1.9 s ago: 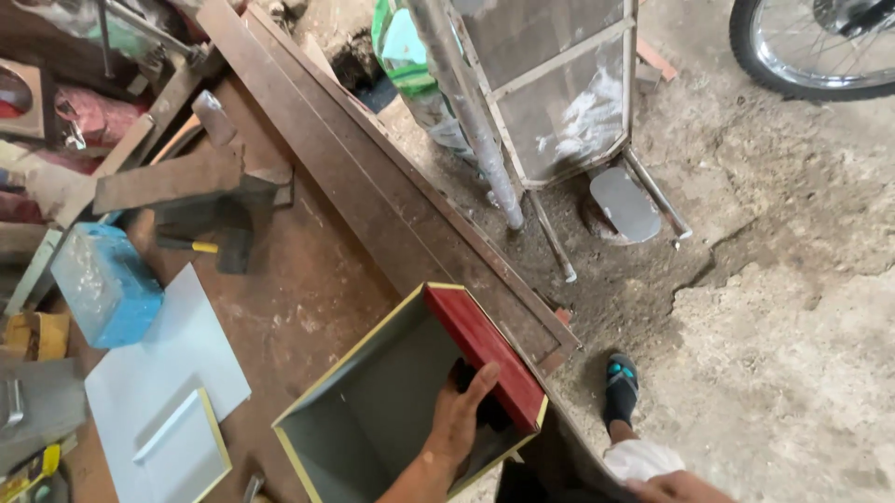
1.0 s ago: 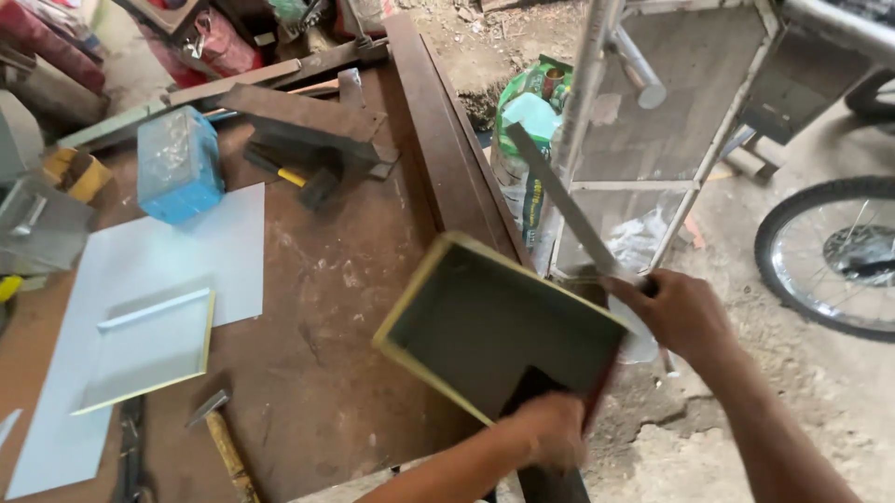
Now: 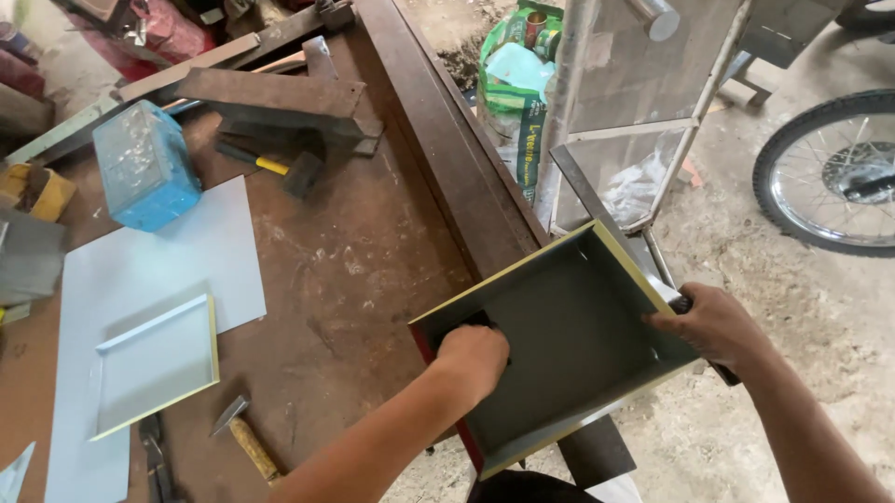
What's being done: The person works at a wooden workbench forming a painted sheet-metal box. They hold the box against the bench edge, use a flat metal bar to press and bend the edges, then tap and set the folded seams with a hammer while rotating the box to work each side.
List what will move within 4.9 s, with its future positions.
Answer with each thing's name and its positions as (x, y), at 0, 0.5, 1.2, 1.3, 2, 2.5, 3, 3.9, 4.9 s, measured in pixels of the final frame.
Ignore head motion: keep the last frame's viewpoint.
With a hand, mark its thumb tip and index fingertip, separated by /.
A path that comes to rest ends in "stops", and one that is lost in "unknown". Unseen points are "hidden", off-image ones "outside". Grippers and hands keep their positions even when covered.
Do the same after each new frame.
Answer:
red and yellow sheet-metal box: (552, 347) (529, 355) (521, 364) (515, 365) (479, 369) (480, 369) (480, 378) (482, 372) (480, 358)
flat metal bar with black handle: (622, 240) (601, 256) (586, 269) (588, 265) (598, 260) (637, 319) (620, 314) (683, 363) (599, 381)
small dark metal block: (473, 335) (507, 350) (564, 332) (565, 329) (533, 325) (531, 332) (527, 339) (525, 338) (529, 325)
left hand: (482, 368)/(485, 365) (494, 353)/(502, 327) (557, 373)/(540, 334) (550, 360)/(536, 331) (573, 341)/(562, 347) (566, 341)/(553, 349) (561, 343)/(552, 346) (559, 340)/(548, 342) (568, 338)/(554, 335)
right hand: (649, 324)/(674, 320) (626, 329)/(650, 322) (612, 350)/(619, 341) (609, 352)/(615, 341) (663, 355)/(681, 355) (733, 328)/(739, 329) (729, 324)/(733, 322) (788, 410)/(808, 405) (636, 422)/(642, 457)

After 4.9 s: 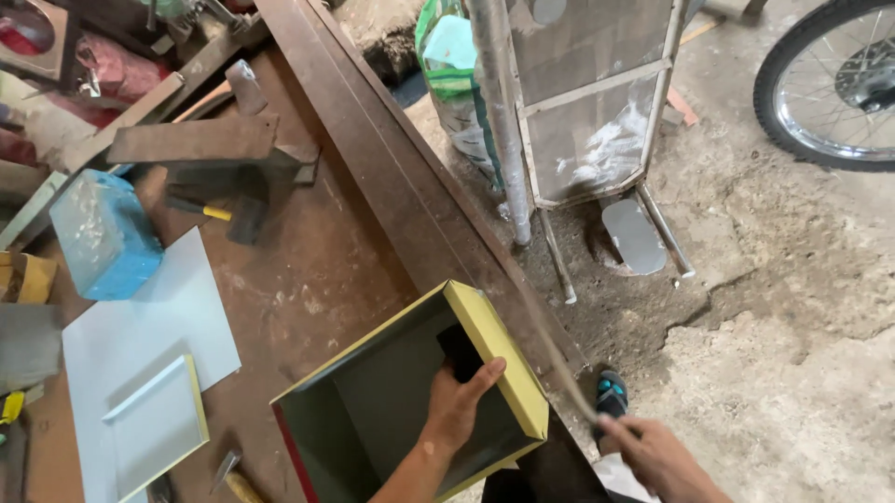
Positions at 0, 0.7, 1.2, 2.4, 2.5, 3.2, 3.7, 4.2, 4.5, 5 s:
flat metal bar with black handle: (566, 377) (591, 399) (567, 422) (567, 396) (574, 403) (551, 389) (548, 383) (557, 400) (568, 424) (578, 418)
right hand: (606, 418)/(618, 453) (629, 447)/(640, 478) (629, 484)/(637, 493) (636, 469)/(640, 459) (636, 468)/(642, 458) (599, 436)/(601, 430) (599, 425)/(602, 422) (622, 453)/(628, 445) (640, 475)/(639, 461) (656, 482)/(648, 463)

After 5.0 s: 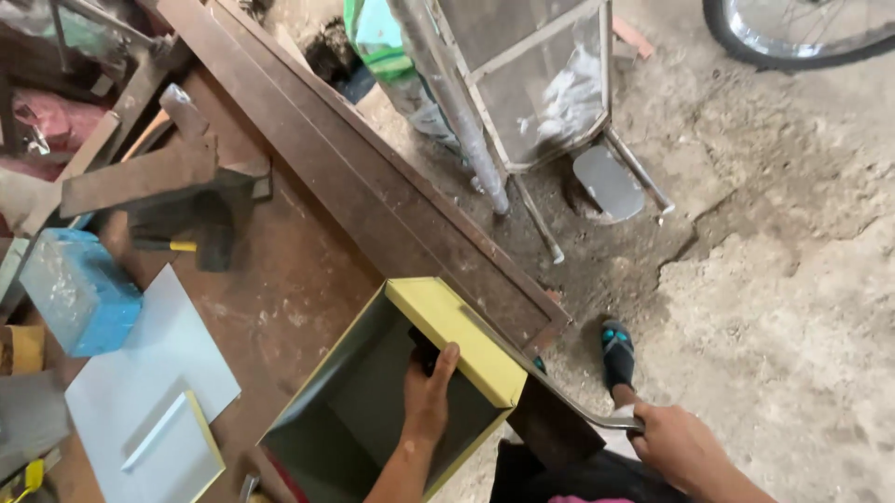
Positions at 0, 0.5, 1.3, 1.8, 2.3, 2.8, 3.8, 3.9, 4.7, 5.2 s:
red and yellow sheet-metal box: (392, 401) (387, 401) (382, 408) (384, 415) (382, 420) (380, 432) (402, 402) (398, 396) (401, 403) (421, 372)
flat metal bar with black handle: (555, 391) (564, 407) (552, 396) (521, 373) (539, 361) (550, 345) (571, 307) (578, 270) (532, 350) (512, 302)
small dark metal block: (427, 351) (423, 339) (419, 351) (421, 360) (422, 353) (402, 346) (424, 345) (420, 330) (420, 334) (464, 311)
left hand: (453, 348)/(453, 343) (454, 346)/(450, 337) (452, 353)/(450, 345) (453, 355)/(450, 347) (453, 361)/(452, 352) (408, 341)/(424, 327) (447, 328)/(452, 323) (447, 330)/(454, 328) (440, 326)/(447, 322) (463, 328)/(447, 317)
right hand: (635, 441)/(626, 424) (658, 476)/(654, 454) (627, 444)/(629, 429) (587, 407)/(596, 403) (603, 410)/(605, 403) (608, 397)/(617, 389) (607, 370)/(604, 375) (606, 356)/(611, 365) (574, 383)/(598, 389) (526, 338)/(552, 354)

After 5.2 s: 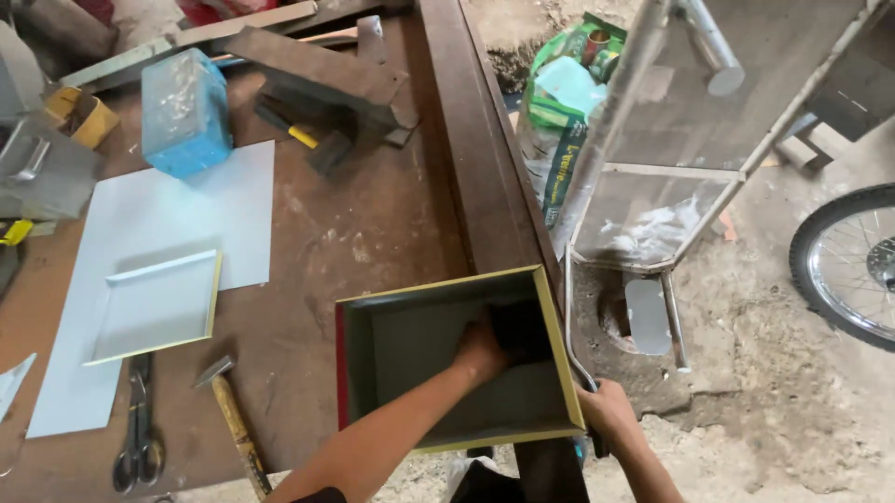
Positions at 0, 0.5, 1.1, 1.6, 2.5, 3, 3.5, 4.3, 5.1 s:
red and yellow sheet-metal box: (454, 361) (456, 348) (496, 349) (499, 344) (496, 346) (477, 357) (462, 365) (469, 365) (477, 381)
flat metal bar with black handle: (569, 342) (610, 347) (688, 432) (693, 418) (627, 447) (607, 432) (614, 433) (688, 403) (606, 374)
small dark metal block: (519, 330) (527, 375) (537, 380) (535, 374) (538, 372) (530, 378) (518, 347) (511, 356) (546, 360)
left hand: (514, 342)/(498, 327) (558, 362)/(548, 368) (567, 364)/(547, 356) (572, 368)/(553, 364) (572, 368)/(556, 366) (550, 400)/(530, 359) (538, 383)/(517, 349) (540, 376)/(526, 342) (540, 403)/(528, 364)
right hand: (568, 379)/(581, 406) (595, 407)/(614, 427) outside outside outside outside outside outside (574, 386)/(603, 386)

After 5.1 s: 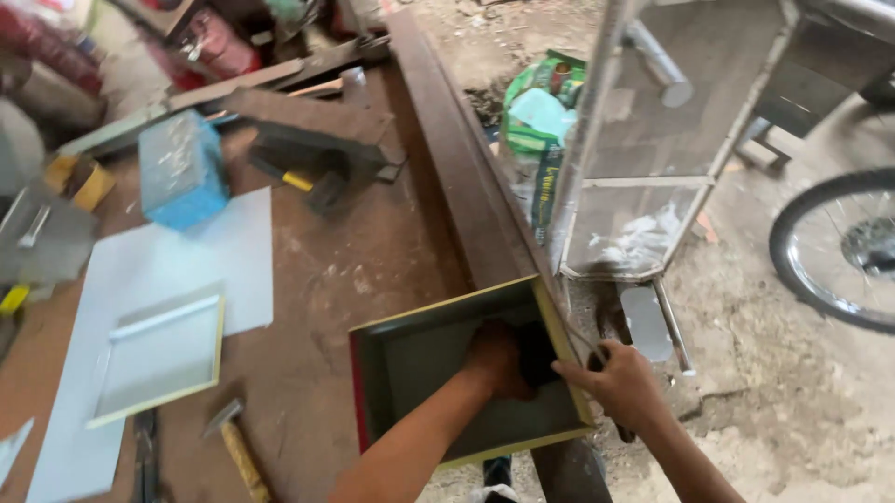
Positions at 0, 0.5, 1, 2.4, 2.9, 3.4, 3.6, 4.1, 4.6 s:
red and yellow sheet-metal box: (468, 374) (499, 364) (542, 370) (430, 404) (439, 372) (439, 372) (439, 372) (452, 390) (468, 395)
flat metal bar with black handle: (576, 333) (563, 295) (607, 287) (229, 436) (269, 394) stops
small dark metal block: (536, 354) (310, 387) (294, 414) (281, 422) stops
wooden-handled hammer: (243, 458) (243, 458) (243, 458) (243, 458) (243, 444) (268, 382) (399, 364) (650, 337) (608, 350)
left hand: (531, 395)/(518, 359) (326, 400)/(330, 384) (317, 418)/(284, 431) (313, 426)/(303, 425) (268, 446)/(249, 459) unknown
right hand: (560, 370)/(588, 370) (592, 360)/(621, 381) (668, 357)/(696, 379) outside outside/(401, 490) (346, 481)/(342, 450) (434, 472)/(426, 432) (630, 412)/(655, 400) (591, 404)/(585, 385)

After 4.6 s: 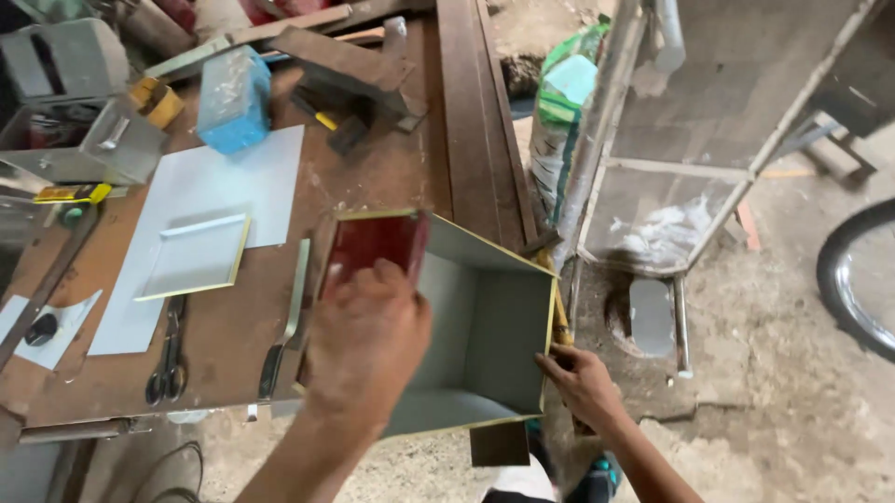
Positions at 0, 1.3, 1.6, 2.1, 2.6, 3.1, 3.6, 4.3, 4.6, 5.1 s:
red and yellow sheet-metal box: (436, 321) (482, 283) (493, 279) (512, 274) (502, 278) (507, 283) (516, 294) (509, 286) (505, 284) (514, 294)
wooden-handled hammer: (561, 319) (658, 333) (578, 320) (567, 313) (548, 284) (554, 281) (561, 287) (549, 280) (551, 288) (556, 305)
left hand: (404, 288)/(379, 292) (447, 200)/(382, 188) (469, 203)/(401, 187) (486, 196)/(414, 175) (476, 198)/(398, 180) (479, 199)/(403, 183) (489, 206)/(414, 189) stops
right hand: (539, 361)/(542, 349) (691, 384)/(676, 350) (629, 361)/(607, 331) (588, 345)/(564, 311) (568, 312)/(547, 284) (571, 301)/(550, 278) (569, 294)/(558, 284) (565, 296)/(584, 296) (572, 319)/(549, 290) (573, 322)/(553, 297)

